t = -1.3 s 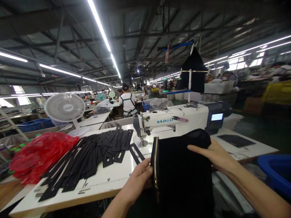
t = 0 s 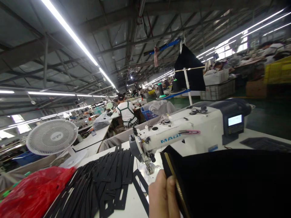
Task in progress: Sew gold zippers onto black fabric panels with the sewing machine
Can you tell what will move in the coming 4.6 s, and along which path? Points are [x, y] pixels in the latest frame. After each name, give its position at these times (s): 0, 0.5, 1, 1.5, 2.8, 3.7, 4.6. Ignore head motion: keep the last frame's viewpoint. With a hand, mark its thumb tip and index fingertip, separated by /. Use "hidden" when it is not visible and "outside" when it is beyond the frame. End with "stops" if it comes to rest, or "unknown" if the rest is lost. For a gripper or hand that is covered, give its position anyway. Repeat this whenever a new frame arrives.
black fabric panel with gold zipper: [218, 188] [204, 202] [201, 201] [201, 204] [188, 192] [197, 208] [189, 190]
black slotted zipper trim strip: [141, 189] [141, 189] [141, 189] [141, 189] [149, 209] outside [165, 202]
left hand: [166, 173]/[169, 177] outside/[161, 178] outside/[161, 172] outside/[161, 171] outside/[154, 212] [156, 201]/[161, 190] [154, 188]/[159, 181]

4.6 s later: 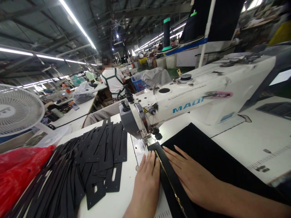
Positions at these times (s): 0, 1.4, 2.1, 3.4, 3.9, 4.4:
black fabric panel with gold zipper: [205, 171] [206, 160] [198, 161] [187, 149] [190, 148] [188, 151]
black slotted zipper trim strip: [171, 185] [163, 169] [166, 174] [156, 165] [150, 155] [157, 163]
left hand: [155, 170]/[161, 159] [148, 166]/[157, 157] [153, 167]/[158, 157] [143, 158]/[149, 150] unknown
right hand: [172, 175]/[156, 159] [163, 159]/[158, 154] [163, 174]/[150, 157] [153, 159]/[146, 144] [150, 153]/[146, 143] [155, 157]/[148, 144]

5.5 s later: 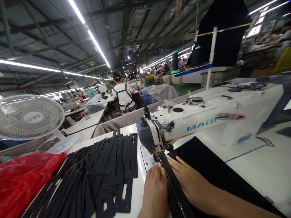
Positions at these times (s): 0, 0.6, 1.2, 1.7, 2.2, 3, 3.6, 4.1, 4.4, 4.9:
black fabric panel with gold zipper: [207, 179] [208, 177] [211, 183] [211, 182] [213, 186] [196, 162] [195, 157] stops
black slotted zipper trim strip: [175, 193] [176, 191] [182, 202] [175, 193] [174, 186] [165, 166] [161, 164] stops
left hand: [159, 177]/[165, 169] [159, 176]/[166, 168] [162, 175]/[167, 170] [162, 188]/[170, 177] [165, 191]/[174, 185] [156, 173]/[164, 169] [155, 177]/[157, 187] [170, 191]/[178, 190] [160, 191]/[164, 189] [160, 187]/[173, 183]
right hand: [170, 182]/[158, 166] [171, 181]/[159, 167] [173, 180]/[160, 164] outside/[171, 198] outside [179, 191]/[168, 190] [167, 166]/[165, 167] [159, 155]/[162, 158] [165, 157]/[163, 161] [183, 192]/[169, 185]

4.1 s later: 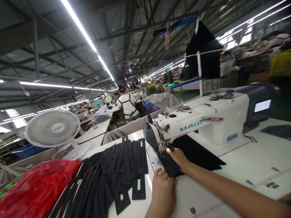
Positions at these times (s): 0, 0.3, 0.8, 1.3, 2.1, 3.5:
black fabric panel with gold zipper: [191, 154] [192, 154] [191, 154] [186, 148] [186, 146] [183, 145]
black slotted zipper trim strip: [166, 159] [166, 160] [166, 158] [165, 154] [165, 155] [163, 151]
left hand: [173, 180]/[180, 178] [165, 181]/[168, 178] [165, 177]/[175, 174] [162, 165]/[167, 165] [163, 163]/[166, 165] [159, 161]/[163, 163]
right hand: [164, 154]/[166, 156] [168, 155]/[167, 158] [183, 180]/[172, 176] [175, 166]/[165, 163] [170, 159]/[163, 161] [169, 160]/[161, 160]

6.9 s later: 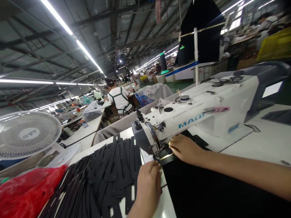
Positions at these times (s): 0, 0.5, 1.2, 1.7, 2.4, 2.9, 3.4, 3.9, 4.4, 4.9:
black fabric panel with gold zipper: [205, 185] [207, 191] [214, 195] [206, 189] [200, 179] [190, 174] [200, 193] [199, 193] [231, 190] [208, 180]
black slotted zipper trim strip: [184, 150] [185, 147] [185, 146] [184, 143] [182, 143] [184, 150] [197, 193] [195, 191] [171, 169] [173, 187]
left hand: [160, 171]/[164, 167] [156, 163]/[160, 164] [161, 164]/[164, 164] [160, 161]/[162, 163] [157, 160]/[160, 162] [157, 171]/[162, 169] [187, 204]/[185, 181] [201, 201]/[205, 205] [170, 170]/[165, 178] [163, 195]/[174, 183]
right hand: [170, 155]/[174, 159] [166, 167]/[166, 170] [167, 161]/[164, 163] [167, 157]/[163, 160] [165, 157]/[160, 161] [183, 168]/[182, 154] [224, 209]/outside [215, 214]/[207, 214] unknown

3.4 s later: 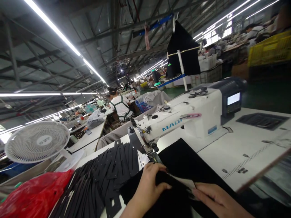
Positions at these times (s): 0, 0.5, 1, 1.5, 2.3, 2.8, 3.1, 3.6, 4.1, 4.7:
black fabric panel with gold zipper: [177, 179] [172, 175] [188, 169] [189, 173] [189, 176] [185, 168] [185, 169] [190, 178] [185, 173] [186, 171]
black slotted zipper trim strip: [175, 179] [169, 174] [152, 158] [162, 180] [166, 182] [163, 179] [165, 183] [167, 189] [166, 185] [163, 178]
left hand: [169, 189]/[167, 171] [173, 181]/[174, 181] [151, 158]/[149, 165] [153, 185]/[162, 175] [156, 177]/[160, 163] [152, 177]/[153, 162] [152, 178]/[158, 166] [153, 175]/[159, 165] [154, 173]/[158, 164] [156, 187]/[164, 178]
right hand: [189, 186]/[194, 204] [178, 185]/[176, 188] unknown

